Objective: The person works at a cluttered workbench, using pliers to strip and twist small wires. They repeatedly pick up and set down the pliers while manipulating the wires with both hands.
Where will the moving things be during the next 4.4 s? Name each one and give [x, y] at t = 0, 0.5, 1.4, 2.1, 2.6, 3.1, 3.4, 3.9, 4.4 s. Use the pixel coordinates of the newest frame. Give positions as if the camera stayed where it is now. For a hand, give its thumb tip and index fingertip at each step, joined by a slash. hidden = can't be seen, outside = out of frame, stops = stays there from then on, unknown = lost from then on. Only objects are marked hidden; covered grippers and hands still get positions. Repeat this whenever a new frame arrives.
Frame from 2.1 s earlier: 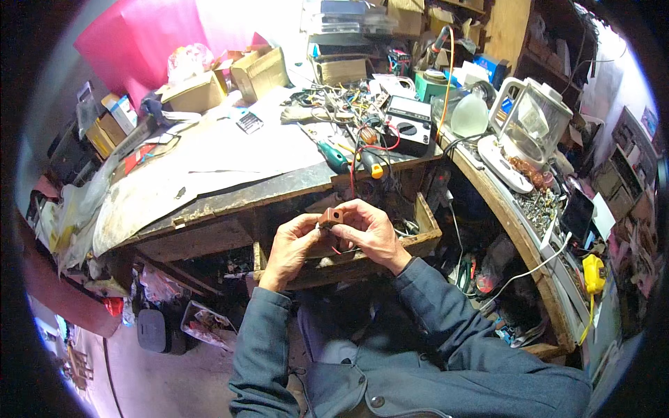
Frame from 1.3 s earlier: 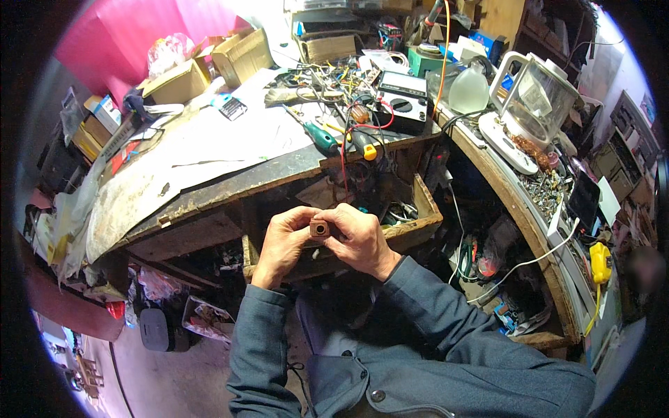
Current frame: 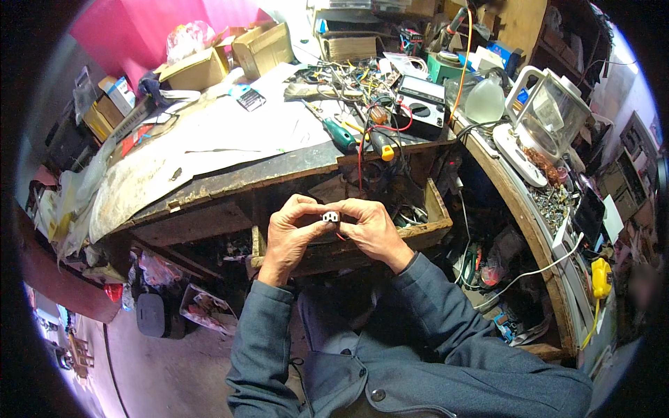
brown plug connector with white tip: [330, 217] [335, 221] [334, 216] [368, 225] [437, 301] hidden hidden hidden hidden
left hand: [331, 226]/[329, 209] [335, 231]/[333, 215] [334, 225]/[332, 211] [345, 232]/[347, 224] [342, 225]/[342, 217] [340, 223]/[339, 216] [341, 224]/[340, 216] [350, 227]/[347, 218] [331, 209]/[331, 204]
right hand: [334, 224]/[325, 211] [340, 224]/[329, 209] [339, 224]/[338, 211] [367, 235]/[375, 222] [439, 305]/[443, 294] [447, 314]/[445, 317] [446, 308]/[443, 310] [423, 305]/[422, 297] [383, 278]/[381, 271]

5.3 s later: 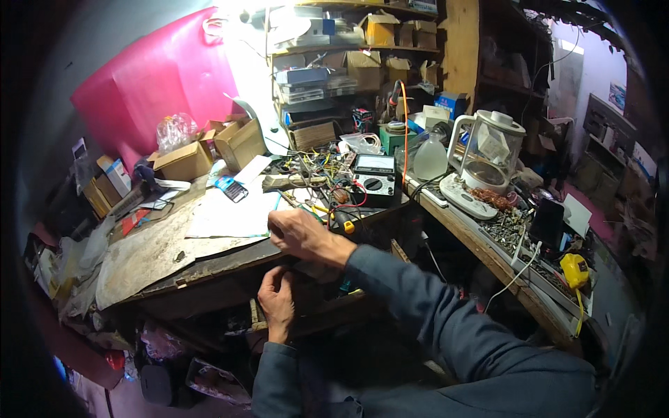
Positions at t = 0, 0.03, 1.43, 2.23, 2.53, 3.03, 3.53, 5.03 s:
needle-nose pliers: [365, 277] [365, 277] [365, 277] [365, 277] [381, 294] [370, 276] [367, 242] [306, 308]
black cord with thin red and blue wire ends: hidden hidden [288, 268] [271, 302] [273, 301] [283, 300] [287, 304] [284, 307]
left hand: [287, 273]/[284, 265] [285, 273]/[282, 263] [286, 272]/[291, 277] [271, 304]/[274, 308] [273, 305]/[275, 307] [282, 304]/[285, 307] [289, 307]/[292, 306] [287, 308]/[289, 307]
right hand: [275, 233]/[279, 228] [275, 240]/[279, 234] [324, 312]/[331, 302] [361, 288]/[366, 283] [393, 288]/[392, 281] [379, 275]/[385, 271] [378, 245]/[388, 249] [318, 319]/[331, 318]

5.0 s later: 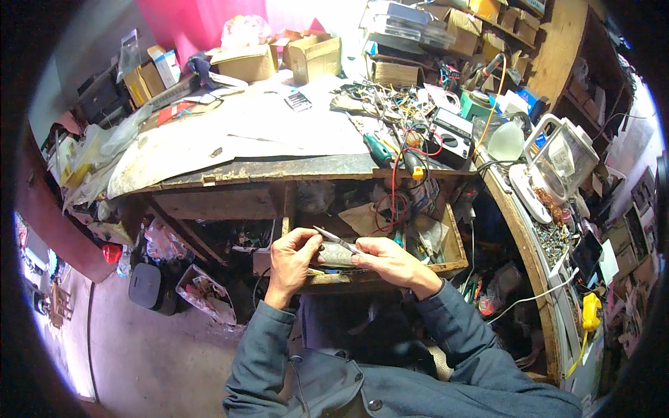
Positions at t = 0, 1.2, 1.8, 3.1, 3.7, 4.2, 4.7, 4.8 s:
needle-nose pliers: [341, 242] [313, 233] [325, 219] [291, 210] [299, 215] stops
black cord with thin red and blue wire ends: [318, 235] [328, 224] [331, 215] [313, 216] [316, 233] stops
left hand: [320, 237]/[323, 236] [315, 245]/[311, 241] [325, 229]/[328, 242] [298, 218]/[308, 228] [313, 226]/[315, 232] stops
right hand: [351, 259]/[363, 262] [332, 237]/[340, 241] [333, 203]/[337, 219] [324, 206]/[320, 216] [323, 235]/[326, 229] [325, 230]/[325, 224] stops

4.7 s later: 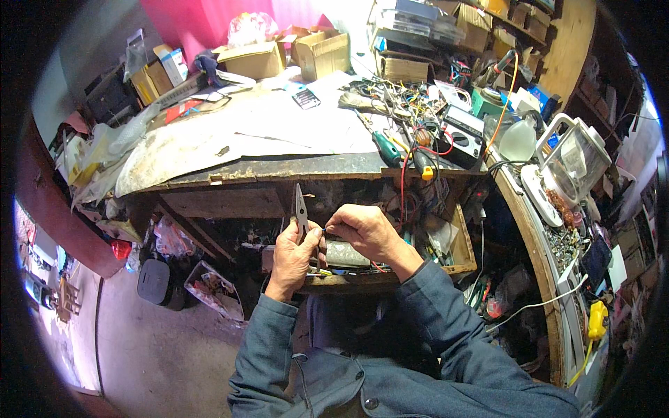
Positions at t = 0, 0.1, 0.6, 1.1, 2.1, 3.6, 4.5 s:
right hand: [332, 230]/[334, 225] [332, 230]/[336, 226] [331, 228]/[338, 227] [327, 230]/[333, 228] [332, 222]/[330, 220] [334, 220]/[335, 208] [328, 226]/[327, 208]

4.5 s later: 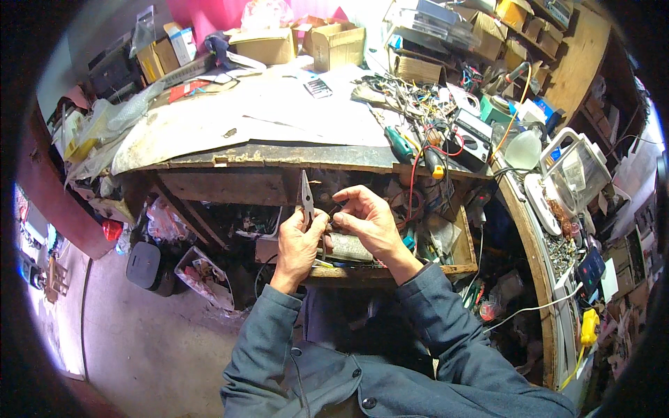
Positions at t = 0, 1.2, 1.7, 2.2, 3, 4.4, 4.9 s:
black cord with thin red and blue wire ends: [332, 214] [328, 214] [330, 215] [332, 214] [331, 217] [319, 223] [331, 224]
right hand: [335, 217]/[335, 199] [339, 211]/[339, 200] [337, 213]/[337, 202] [337, 212]/[338, 202] [334, 218]/[336, 204] [329, 235]/[322, 222] [339, 223]/[338, 216]

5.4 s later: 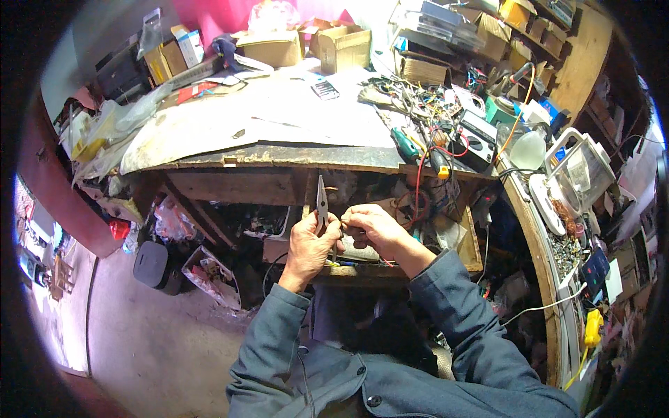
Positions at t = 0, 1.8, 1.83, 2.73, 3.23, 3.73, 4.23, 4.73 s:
needle-nose pliers: [322, 206] [338, 207] [339, 206] [333, 134] [326, 139] stops
black cord with thin red and blue wire ends: [341, 223] [343, 191] [344, 190] [358, 178] [349, 189] [344, 195] [345, 206] [338, 202]
left hand: [339, 222]/[339, 226] [342, 219]/[348, 224] [341, 219]/[348, 224] [325, 139]/[323, 130] [346, 189]/[345, 196] [337, 199]/[336, 196] [339, 209]/[342, 202] [333, 207]/[332, 205]
right hand: [344, 214]/[346, 229] [347, 190]/[350, 186] [349, 190]/[352, 186] [365, 180]/[367, 179] [360, 190]/[361, 185] [353, 185]/[347, 195] [347, 198]/[346, 211] [346, 205]/[348, 200]

